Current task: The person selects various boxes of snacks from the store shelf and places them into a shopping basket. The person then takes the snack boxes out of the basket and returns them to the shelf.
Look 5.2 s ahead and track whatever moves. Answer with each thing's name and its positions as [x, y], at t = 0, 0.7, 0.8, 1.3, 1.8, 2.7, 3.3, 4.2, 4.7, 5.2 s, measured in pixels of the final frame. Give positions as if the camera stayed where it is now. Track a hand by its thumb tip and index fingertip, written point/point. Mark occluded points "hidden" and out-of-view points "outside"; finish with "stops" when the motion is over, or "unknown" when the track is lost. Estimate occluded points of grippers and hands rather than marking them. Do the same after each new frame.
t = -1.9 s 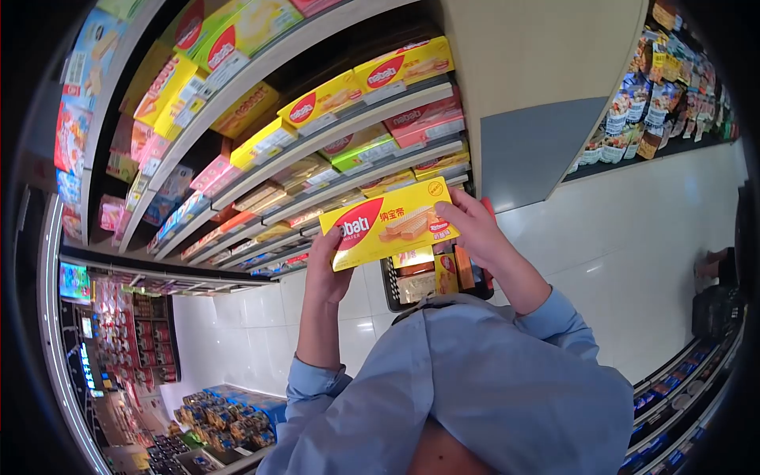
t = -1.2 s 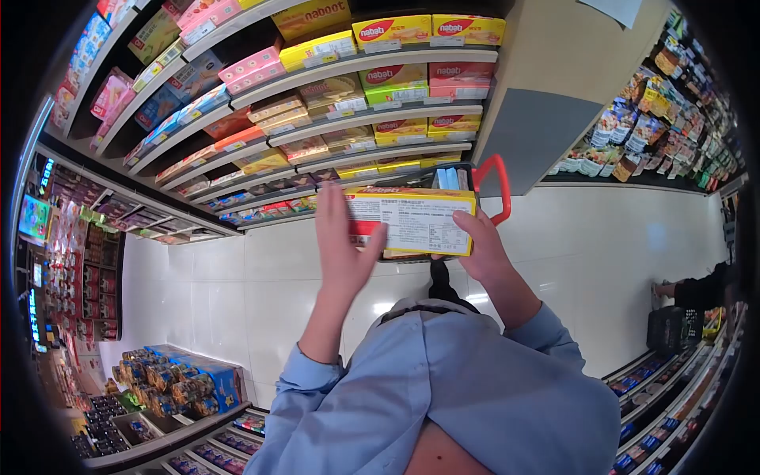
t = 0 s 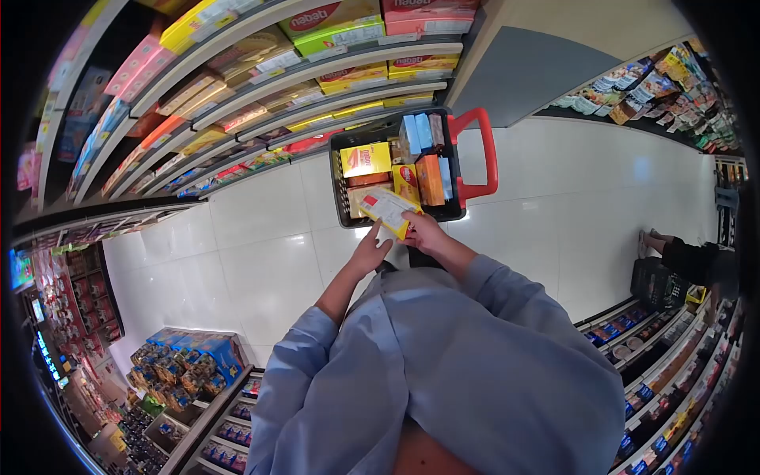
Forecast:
yellow Nabati wafer box: [389, 210] [408, 189] stops
left hand: [391, 241]/[378, 221] [409, 198]/[405, 196] [406, 200]/[404, 195] [337, 206]/[334, 201] [295, 199]/[295, 193] [400, 32]/[384, 11] [404, 27]/[377, 11] [407, 14]/[388, 3] [380, 3]/[381, 9] [383, 10]/[388, 13]
right hand: [403, 214]/[400, 214] [416, 204]/[413, 210] [415, 202]/[411, 210] [408, 165]/[405, 171] [392, 155]/[391, 159] [464, 11]/outside [470, 20]/outside [465, 17]/outside [452, 14]/outside [480, 19]/[498, 13]

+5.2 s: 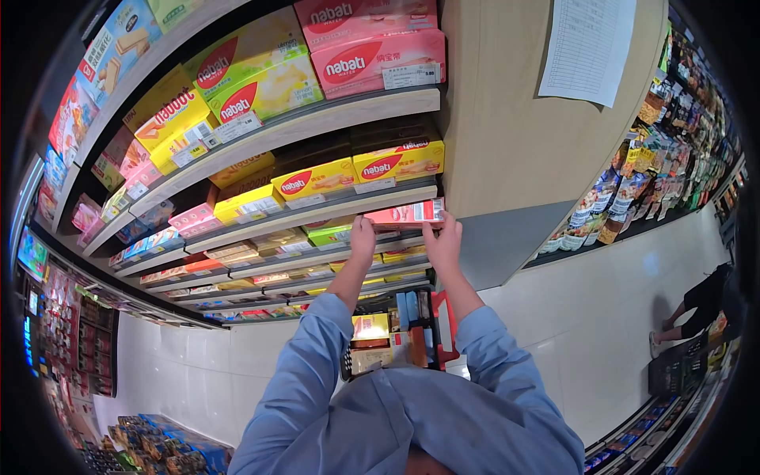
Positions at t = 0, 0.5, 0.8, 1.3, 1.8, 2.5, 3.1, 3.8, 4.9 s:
pink Nabati wafer box: [404, 215] [402, 252] [384, 298] [336, 350] [326, 366] [309, 380] [360, 371] [393, 356] [400, 357]
left hand: [365, 220]/[371, 219] [371, 264]/[363, 247] [355, 310]/[357, 281] [273, 343]/[277, 328] [242, 386]/[256, 350] [256, 426]/[236, 396] [356, 382]/[342, 365] [394, 359]/[384, 346] [318, 237]/[304, 231]
right hand: [428, 225]/[445, 215] [440, 254]/[444, 258] [418, 300]/[406, 302] [360, 363]/[339, 369] [350, 421]/[348, 405] [327, 384]/[320, 382] [357, 361]/[355, 363] [405, 363]/[404, 368] [350, 220]/[356, 204]

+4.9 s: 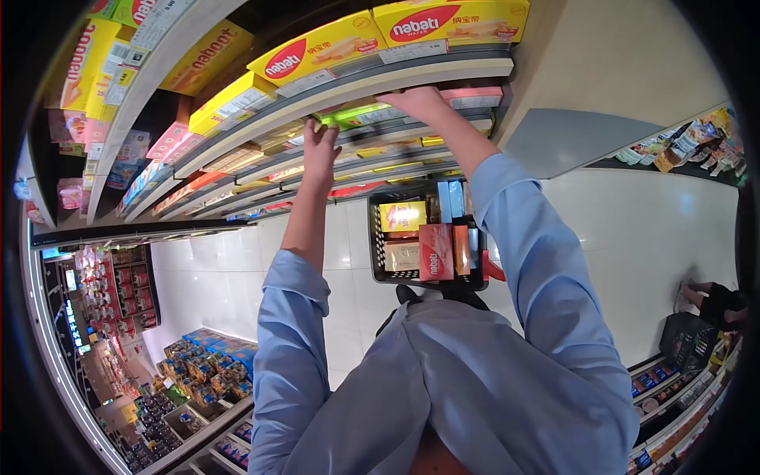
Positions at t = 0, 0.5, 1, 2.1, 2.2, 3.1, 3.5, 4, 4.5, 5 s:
green Nabati lemon wafer box: [354, 113] [370, 111] [401, 206] [292, 324] [297, 328] [377, 257] [404, 251] stops
left hand: [332, 127]/[314, 119] [353, 208]/[338, 192] [342, 242]/[348, 208] [293, 356]/[271, 347] [255, 333]/[230, 314] [386, 273]/[366, 255] [418, 262]/[393, 247] [394, 264]/[383, 251] [360, 275]/[356, 259] [286, 233]/[286, 218]
right hand: [377, 100]/[385, 77] [393, 102]/[404, 86] [463, 203]/[457, 186] [357, 343]/[347, 320] [365, 355]/[348, 324] [378, 263]/[379, 261] [422, 259]/[421, 263] [438, 250]/[433, 255] [352, 186]/[361, 176] [281, 133]/[292, 111]

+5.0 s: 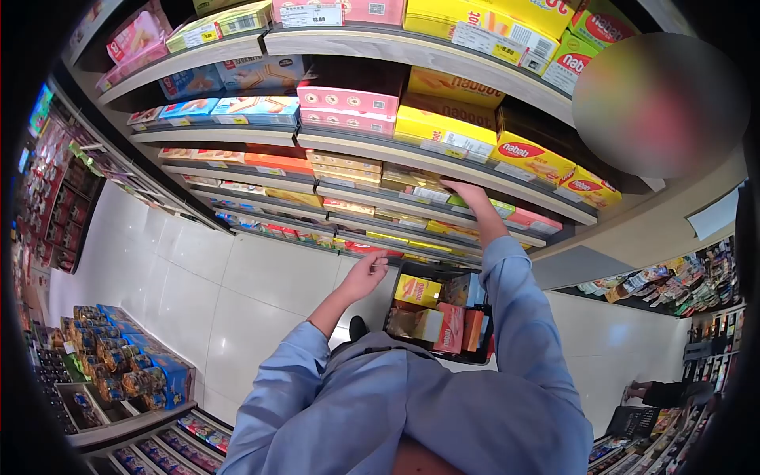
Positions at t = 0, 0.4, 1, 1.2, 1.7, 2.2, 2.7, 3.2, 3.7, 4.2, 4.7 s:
gold Naboot durian wafer box: [413, 180] [420, 186] [433, 258] [439, 264] [470, 320] [487, 372] [427, 328] [413, 314] [410, 318] [413, 320] [415, 321]
left hand: [385, 268]/[385, 253] [370, 266]/[369, 250] [376, 248]/[394, 233] [386, 261]/[399, 245] [480, 386]/[493, 358] [477, 383]/[463, 344] [406, 335]/[398, 323] [383, 314]/[378, 306] [417, 324]/[409, 320] [405, 326]/[405, 318] [340, 306]/[332, 296]
right hand: [439, 181]/[446, 168] [450, 191]/[456, 174] [490, 264]/[482, 258] [492, 274]/[488, 264] [492, 357]/[489, 338] [530, 399]/[522, 375] [468, 347]/[456, 340] [419, 325]/[436, 322] [413, 326]/[428, 326] [435, 339]/[441, 334] [466, 332]/[463, 332]

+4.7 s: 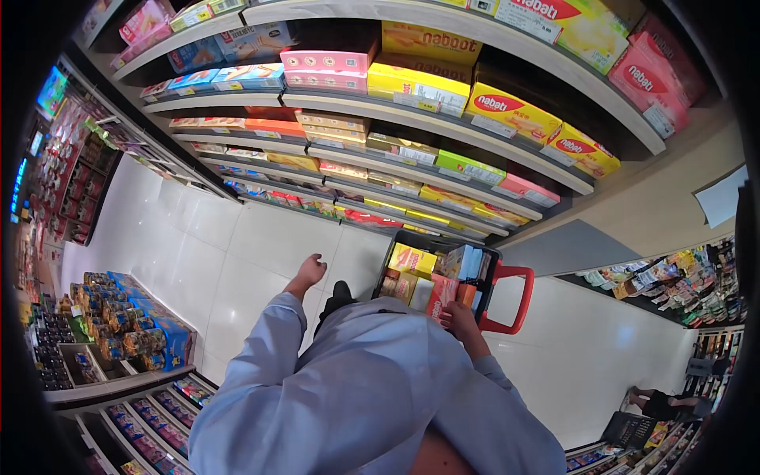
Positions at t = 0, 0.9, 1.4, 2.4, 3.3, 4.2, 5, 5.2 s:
beige whole-wheat biscuit box: [331, 120] [339, 127] [338, 171] [441, 258] [426, 246] [441, 262] [417, 246] [417, 246]
left hand: [325, 264]/[319, 255] [296, 111]/[299, 121] [282, 176]/[293, 169] [406, 275]/[425, 265] [446, 255]/[432, 242] [461, 266]/[457, 257] [336, 271]/[334, 263] [343, 290]/[341, 281]
right hand: [450, 301]/[447, 302] [354, 118]/[359, 119] [354, 170]/[362, 164] [524, 275]/[499, 242] [450, 246]/[444, 242] [457, 255]/[460, 259] [537, 293]/[545, 291] [514, 293]/[524, 294]

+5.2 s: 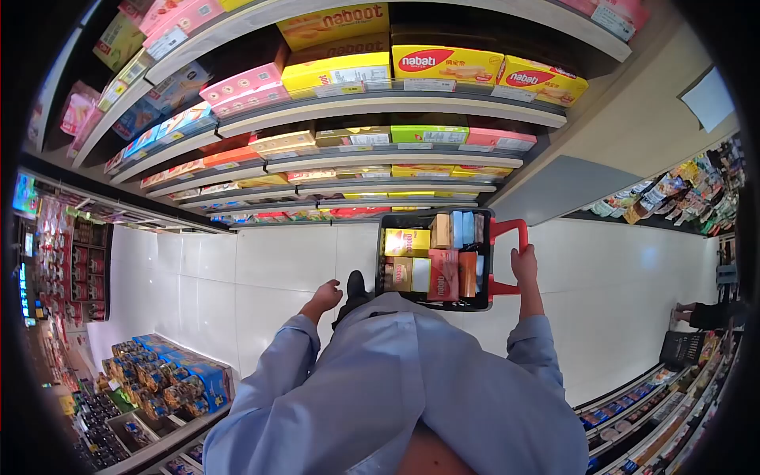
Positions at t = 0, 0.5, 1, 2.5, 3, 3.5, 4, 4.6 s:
pink Nabati wafer box: [443, 274] [443, 274] [443, 274] [400, 272] [425, 269] stops
black shopping basket with red handle: [435, 259] [420, 259] [407, 258] [395, 256] [396, 257] [394, 254] [411, 257] [430, 253]
left hand: [341, 293]/[338, 284] [345, 291]/[341, 281] [340, 301]/[337, 292] [366, 299]/[372, 288] [288, 329]/[287, 322] [326, 318]/[327, 307] [362, 304]/[362, 293] [364, 313]/[362, 302]
right hand: [514, 250]/[524, 249] [500, 251]/[507, 248] [486, 256]/[490, 252] [461, 263]/[472, 259] [462, 268]/[473, 263] [464, 269]/[475, 266] [489, 266]/[498, 263] [513, 268]/[524, 259]

